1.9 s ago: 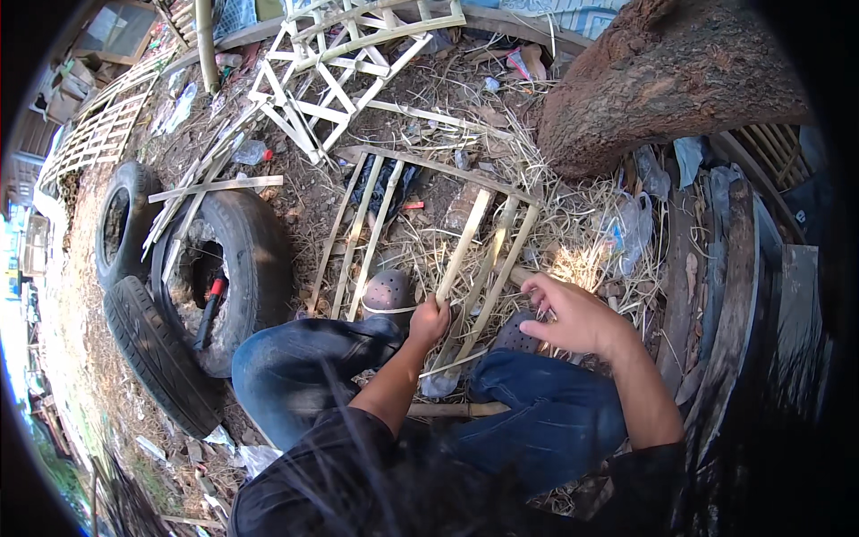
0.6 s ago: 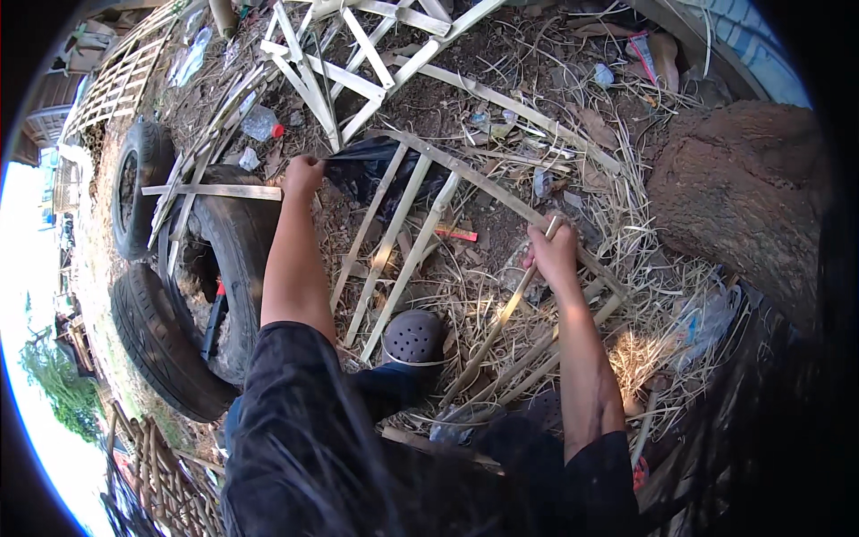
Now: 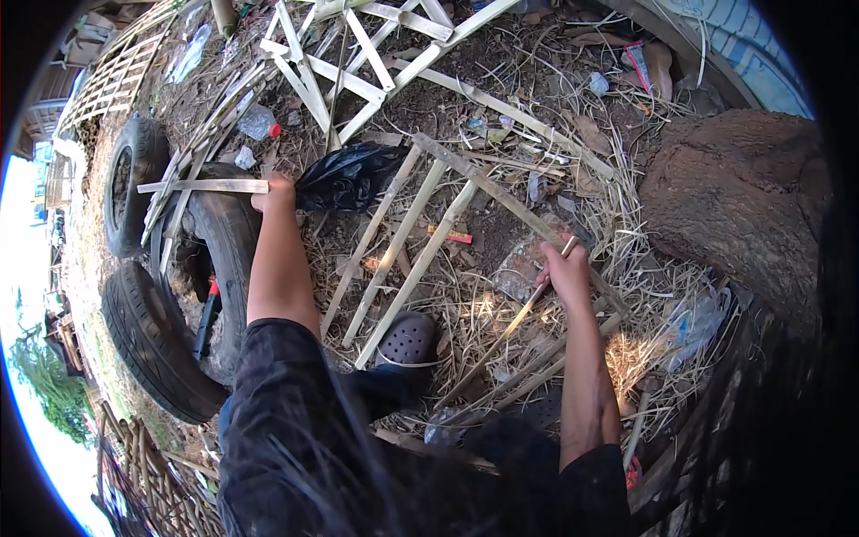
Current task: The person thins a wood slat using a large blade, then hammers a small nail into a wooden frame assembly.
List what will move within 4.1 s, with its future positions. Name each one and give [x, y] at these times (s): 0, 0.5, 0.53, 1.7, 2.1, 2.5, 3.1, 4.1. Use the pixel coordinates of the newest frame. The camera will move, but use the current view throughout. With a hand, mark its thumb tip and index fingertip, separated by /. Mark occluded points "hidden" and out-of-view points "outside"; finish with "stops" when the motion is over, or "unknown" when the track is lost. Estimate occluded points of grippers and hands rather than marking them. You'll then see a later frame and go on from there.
loose bamboo slat: [510, 329] [507, 327] [509, 328] [490, 344] stops
bamboo slat frame: [517, 208] [522, 218] [522, 218] [522, 218] [510, 235] [508, 228] [508, 239] [503, 234]
left hand: [275, 184]/[267, 182] [354, 247]/[349, 226] [363, 260]/[358, 237] [511, 221]/[524, 191] [509, 243]/[501, 221] [506, 232]/[495, 213] [505, 242]/[498, 224] [495, 236]/[490, 218]
right hand: [541, 242]/[550, 236] [528, 241]/[539, 225] [530, 241]/[541, 225] [541, 274]/[536, 276] [536, 275]/[532, 283] [530, 274]/[528, 282] [521, 281]/[535, 283] [502, 300]/[535, 285]

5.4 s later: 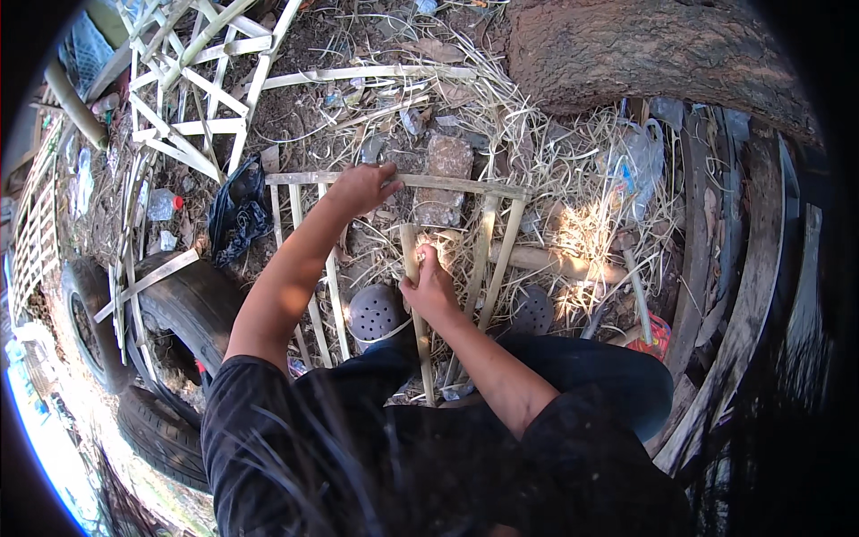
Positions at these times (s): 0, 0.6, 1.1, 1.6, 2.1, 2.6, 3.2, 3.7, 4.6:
black plastic bag: [239, 212] [239, 212] [239, 212] [239, 203] [255, 202] [258, 199] [246, 213] stops
small nail: hidden hidden hidden hidden hidden hidden hidden [439, 527] [472, 474]
left hand: [399, 185]/[388, 172] [401, 186]/[387, 172] [401, 189]/[386, 172] [246, 220]/[243, 218] [244, 227]/[244, 226] [249, 224]/[251, 228] [219, 216]/[216, 218] [427, 534]/[410, 535] [473, 468]/[473, 459]
right hand: [406, 278]/[422, 248] [418, 259]/[431, 225] [435, 233]/[448, 181] [439, 233]/[448, 179] [499, 276]/[502, 216] [614, 343]/[636, 284] [657, 346]/[692, 307] [472, 499]/[457, 480] [486, 479]/[500, 476]

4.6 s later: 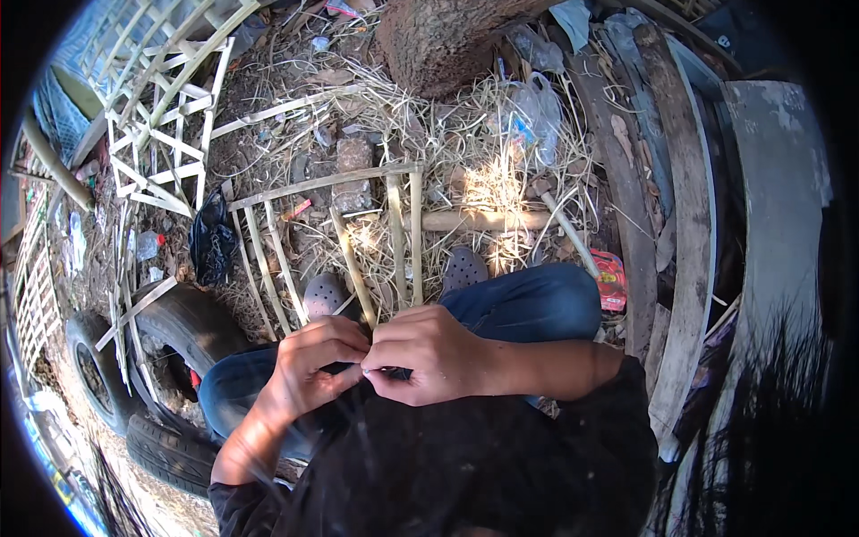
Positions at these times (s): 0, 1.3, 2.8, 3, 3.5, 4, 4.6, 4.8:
hammer with pale wooden handle: [566, 228] [585, 238] [580, 178] [574, 176] [564, 174] [441, 191] [431, 182] [424, 191]
left hand: [370, 370]/[364, 356] [371, 182]/[366, 183] stops
right hand: [376, 373]/[384, 366] [591, 276]/[600, 260] [563, 203]/[562, 210] [558, 200]/[557, 205] [548, 201]/[551, 209] [453, 203]/[466, 203] [437, 202]/[446, 202] [439, 205]/[448, 203]

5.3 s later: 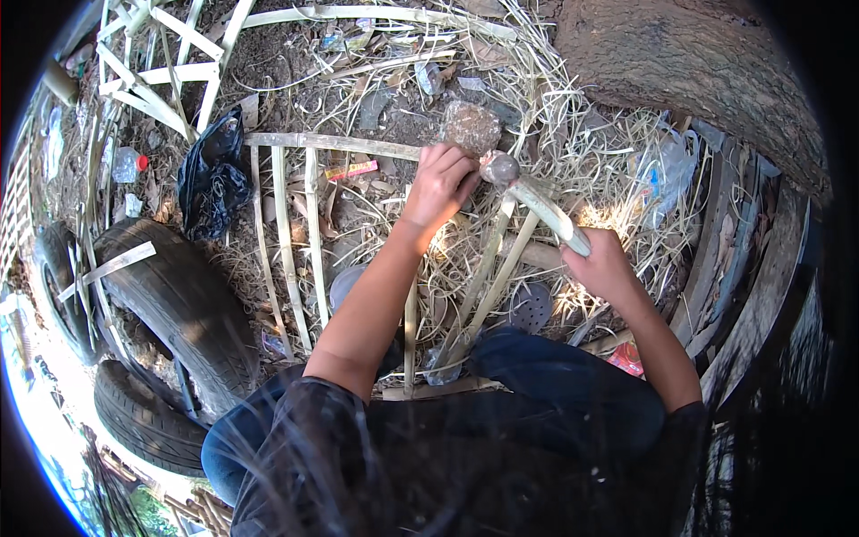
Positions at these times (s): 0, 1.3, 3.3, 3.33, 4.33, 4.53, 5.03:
hammer with pale wooden handle: [538, 204] [550, 204] [542, 203] [549, 210] [556, 202] [548, 210] [552, 203]

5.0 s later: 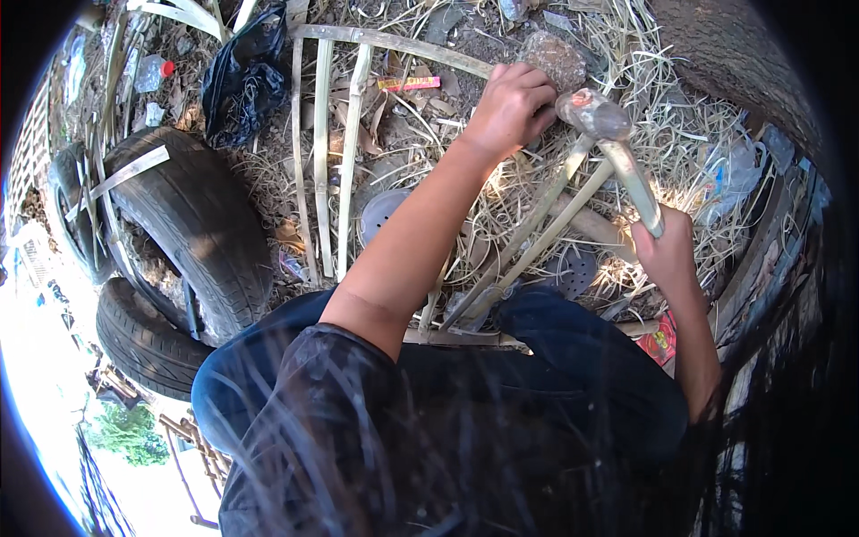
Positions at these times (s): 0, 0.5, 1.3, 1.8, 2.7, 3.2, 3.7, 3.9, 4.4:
hammer with pale wooden handle: [627, 165] [639, 164] [637, 179] [647, 172] [637, 164] [633, 170] [621, 144] [620, 151] [647, 154]
left hand: [543, 113]/[553, 99] [550, 118]/[551, 106] [547, 109]/[556, 98] [552, 106]/[554, 95] [523, 91]/[485, 69] [524, 94]/[463, 87] [530, 97]/[465, 85] [529, 96]/[464, 84] [530, 92]/[468, 78]
right hand: [639, 223]/[644, 227] [643, 224]/[648, 230] [641, 218]/[645, 221] [645, 209]/[646, 215] [643, 215]/[649, 226] [638, 211]/[639, 209] [640, 204]/[640, 206] [639, 207]/[640, 209] [646, 201]/[651, 208]

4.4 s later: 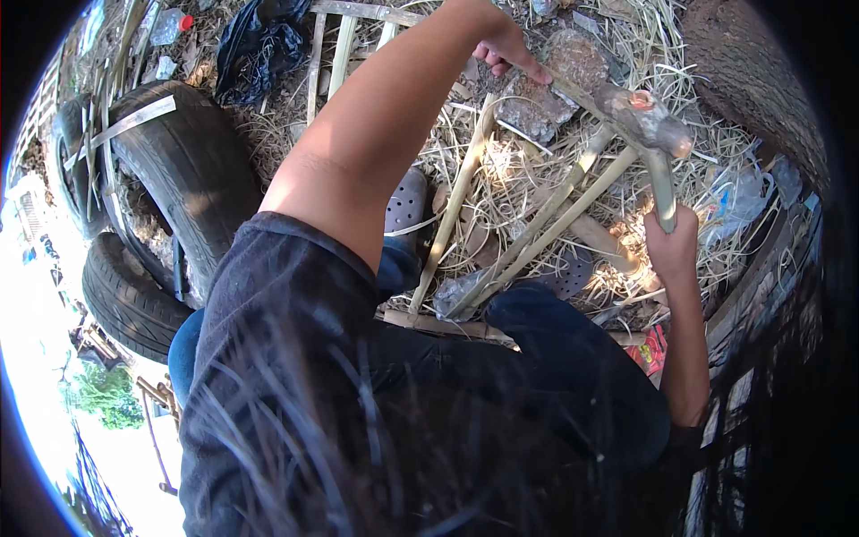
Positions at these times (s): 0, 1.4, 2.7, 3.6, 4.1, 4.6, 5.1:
hammer with pale wooden handle: [658, 164] [634, 151] [666, 138] [659, 222] [655, 221] [617, 201] [567, 174]
left hand: [550, 87]/[489, 65] [552, 88]/[491, 68] [544, 88]/[485, 67] [573, 96]/[547, 89] [567, 98]/[537, 78] [534, 80]/[506, 60] [534, 69]/[493, 65]
right hand: [652, 210]/[655, 218] [646, 212]/[650, 222] [665, 211]/[670, 220] [646, 265]/[649, 274] [644, 261]/[646, 269] [628, 238]/[639, 242] [595, 204]/[615, 198]

